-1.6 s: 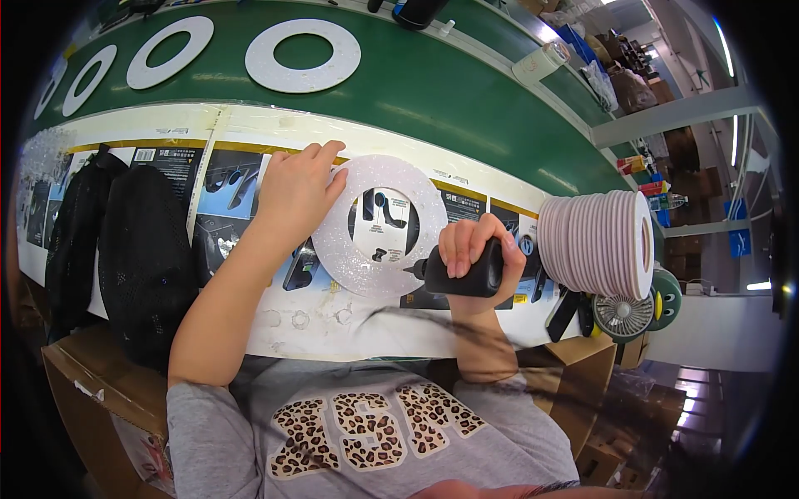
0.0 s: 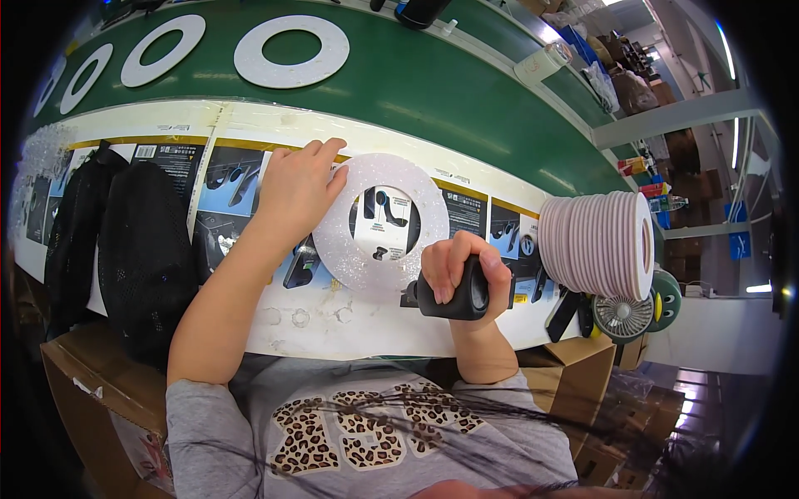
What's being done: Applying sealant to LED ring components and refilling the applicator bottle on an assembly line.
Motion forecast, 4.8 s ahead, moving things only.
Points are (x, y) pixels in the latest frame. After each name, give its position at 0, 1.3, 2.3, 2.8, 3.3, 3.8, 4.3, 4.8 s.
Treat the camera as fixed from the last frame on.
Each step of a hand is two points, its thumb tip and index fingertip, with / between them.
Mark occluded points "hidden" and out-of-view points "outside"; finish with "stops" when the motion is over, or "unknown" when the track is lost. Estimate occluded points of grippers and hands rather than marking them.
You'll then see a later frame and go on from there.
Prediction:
white LED ring: (382, 223) (378, 223) (378, 222) (379, 222) (378, 222) (377, 223) (394, 224) (426, 239)
small black applicator bottle: (453, 292) (421, 301) (425, 289) (433, 267) (430, 266) (442, 256) (502, 186) (507, 169)
black pointed nozzle cap: (408, 297) (371, 294) (373, 291) (379, 266) (378, 267) (385, 262) (456, 187) (499, 134)
left hand: (342, 170)/(340, 148) (344, 169)/(343, 148) (345, 169)/(342, 149) (345, 167)/(342, 149) (343, 168)/(342, 149) (340, 166)/(340, 147) (336, 159)/(342, 139) (395, 263)/(404, 221)
right hand: (493, 254)/(456, 284) (481, 265)/(434, 292) (486, 253)/(439, 279) (491, 233)/(453, 255) (486, 231)/(449, 255) (501, 218)/(465, 238) (538, 185)/(521, 171) (522, 181)/(507, 178)

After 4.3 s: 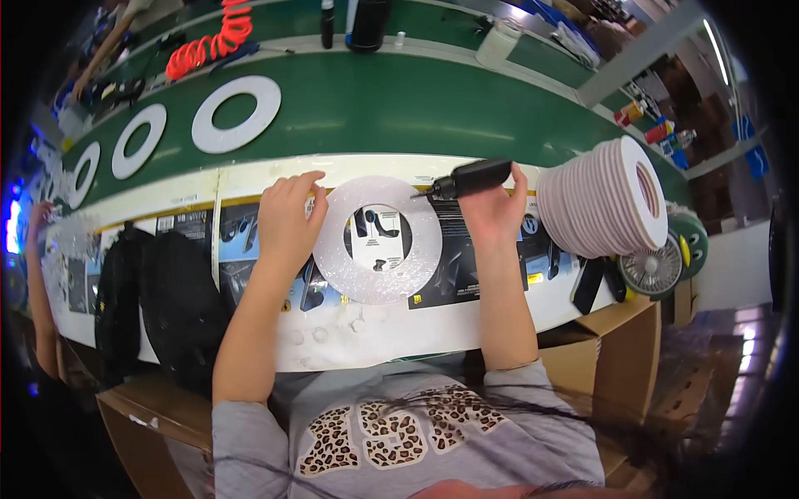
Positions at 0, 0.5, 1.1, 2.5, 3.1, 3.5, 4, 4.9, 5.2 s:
white LED ring: (377, 238) (401, 244) (405, 197) (341, 100) stops
small black applicator bottle: (481, 176) (491, 157) (481, 146) (359, 215) (363, 202) (369, 212) (372, 213) (377, 217) (378, 218)
black pointed nozzle cap: (438, 190) (473, 127) (493, 113) (347, 167) (377, 175) (393, 188) (397, 193) (406, 193) (407, 193)
left hand: (321, 195)/(320, 177) (395, 272)/(391, 233) (391, 257)/(413, 226) (363, 227)/(368, 180) (382, 221)/(352, 183) (387, 231)/(362, 193) (387, 233)/(366, 196) (391, 238)/(374, 196) (391, 239)/(375, 196)
right hand: (514, 164)/(494, 156) (508, 165)/(495, 165) (486, 156)/(479, 148) (375, 226)/(357, 205) (392, 207)/(399, 177) (387, 212)/(399, 190) (388, 210)/(398, 191) (394, 209)/(399, 190) (395, 208)/(398, 190)

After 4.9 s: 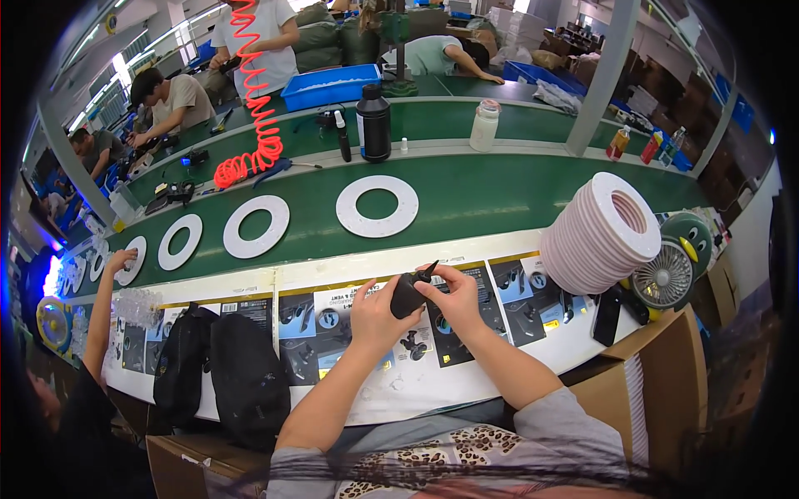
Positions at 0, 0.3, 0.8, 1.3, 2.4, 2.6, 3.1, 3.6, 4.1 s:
left hand: (420, 311)/(401, 279) (420, 312)/(402, 279) (421, 311)/(404, 277) (425, 307)/(404, 272) (425, 305)/(404, 274) (425, 308)/(408, 277) (425, 313)/(409, 283) (407, 300)/(391, 273) (406, 303)/(390, 273)
right hand: (418, 287)/(420, 272) (418, 287)/(419, 272) (423, 286)/(425, 270) (429, 278)/(430, 263) (425, 285)/(427, 276) (424, 287)/(426, 277) (422, 287)/(424, 276) (399, 288)/(420, 285) (395, 283)/(405, 288)

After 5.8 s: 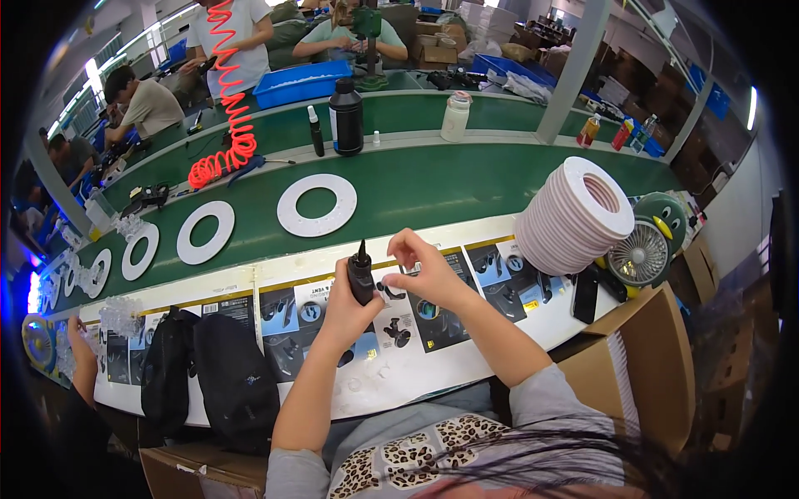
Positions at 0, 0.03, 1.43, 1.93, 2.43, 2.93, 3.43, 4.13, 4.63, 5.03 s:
small black applicator bottle: (361, 281) (361, 280) (378, 267) (378, 264) (382, 269) (387, 277) (372, 270) (357, 265) stops
black pointed nozzle cap: (362, 256) (362, 255) (415, 245) (417, 243) (415, 246) (415, 243) (413, 242) (445, 193) (443, 225) (444, 233)
left hand: (381, 300)/(366, 266) (381, 298)/(364, 265) (364, 271)/(374, 263) (356, 264)/(367, 257) (363, 269)/(372, 262) (390, 293)/(382, 269) (382, 287)/(368, 271) (367, 277)/(351, 263) stops
right hand: (379, 284)/(387, 262) (380, 283)/(386, 258) (404, 260)/(407, 247) (408, 256)/(409, 243) (403, 261)/(406, 250) (410, 253)/(405, 248) (410, 247)/(406, 245) (440, 203)/(456, 202) (440, 230)/(455, 222) (437, 237)/(457, 227)

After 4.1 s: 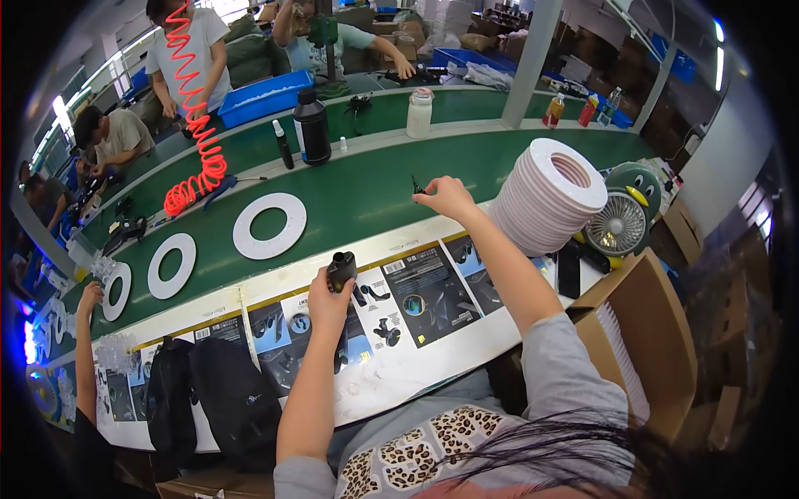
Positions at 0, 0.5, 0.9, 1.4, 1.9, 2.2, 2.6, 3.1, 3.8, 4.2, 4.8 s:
black pointed nozzle cap: (418, 191) (420, 222) stops
large black refill bottle: (311, 128) (311, 128) (311, 128) (311, 128) (311, 128) (314, 130) (316, 133) (434, 151) (401, 340) (409, 336) (410, 333)
round black screw cap: (306, 96) (306, 96) (306, 96) (306, 96) (306, 96) (310, 96) (310, 99) (461, 91) (430, 330) (426, 330) (419, 328)
left hand: (352, 282)/(335, 270) (352, 280)/(333, 271) (352, 281)/(335, 271) (355, 282)/(334, 266) (326, 278)/(312, 260) (327, 277)/(314, 265) (330, 276)/(316, 264) (314, 271)/(305, 256) (423, 315)/(441, 302) (422, 307)/(431, 301) (425, 307)/(432, 293)
right hand: (414, 200)/(430, 197) (418, 227)/(432, 217) (416, 234)/(435, 222) (411, 196)/(430, 192) (326, 159)/(345, 132) (306, 141)/(343, 109) (307, 142)/(335, 118) (425, 167)/(440, 127) (404, 370)/(381, 305) (389, 370)/(386, 302) (390, 366)/(392, 299)

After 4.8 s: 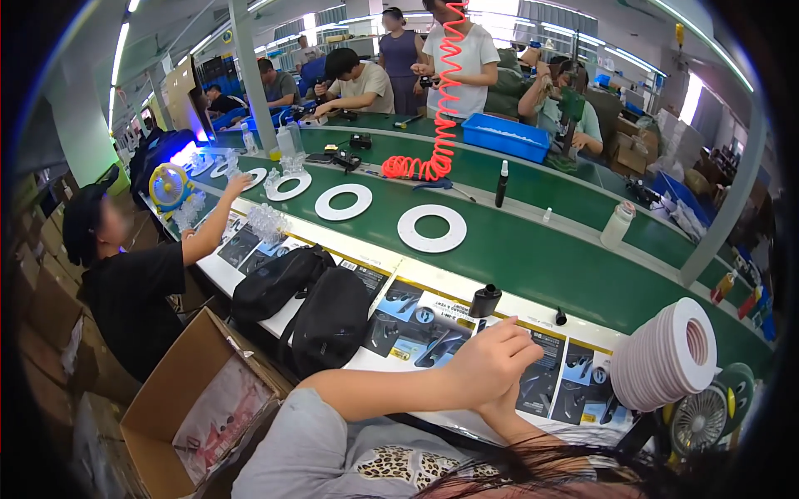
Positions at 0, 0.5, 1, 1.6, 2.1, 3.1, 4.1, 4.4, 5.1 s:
large black refill bottle: (493, 376) (494, 375) (489, 373) (489, 374) (490, 375) (487, 370) (484, 365) (484, 366) (509, 348)
round black screw cap: (506, 357) (504, 353) (505, 357) (508, 359) (510, 356) (515, 329) (428, 297) (428, 306) (421, 303)
left hand: (519, 363)/(532, 356) (486, 378)/(512, 361) (480, 372)/(509, 361) (500, 373)/(507, 343) (507, 374)/(494, 339) (521, 344)/(505, 313) (433, 309)/(427, 284) (433, 318)/(427, 287) (464, 322)/(459, 282)
right hand: (456, 394)/(501, 349) (454, 400)/(500, 350) (455, 400)/(500, 348) (453, 401)/(499, 347) (454, 402)/(502, 347) (454, 401)/(500, 347) (453, 402)/(499, 347) (454, 402)/(499, 348) (478, 382)/(518, 331)

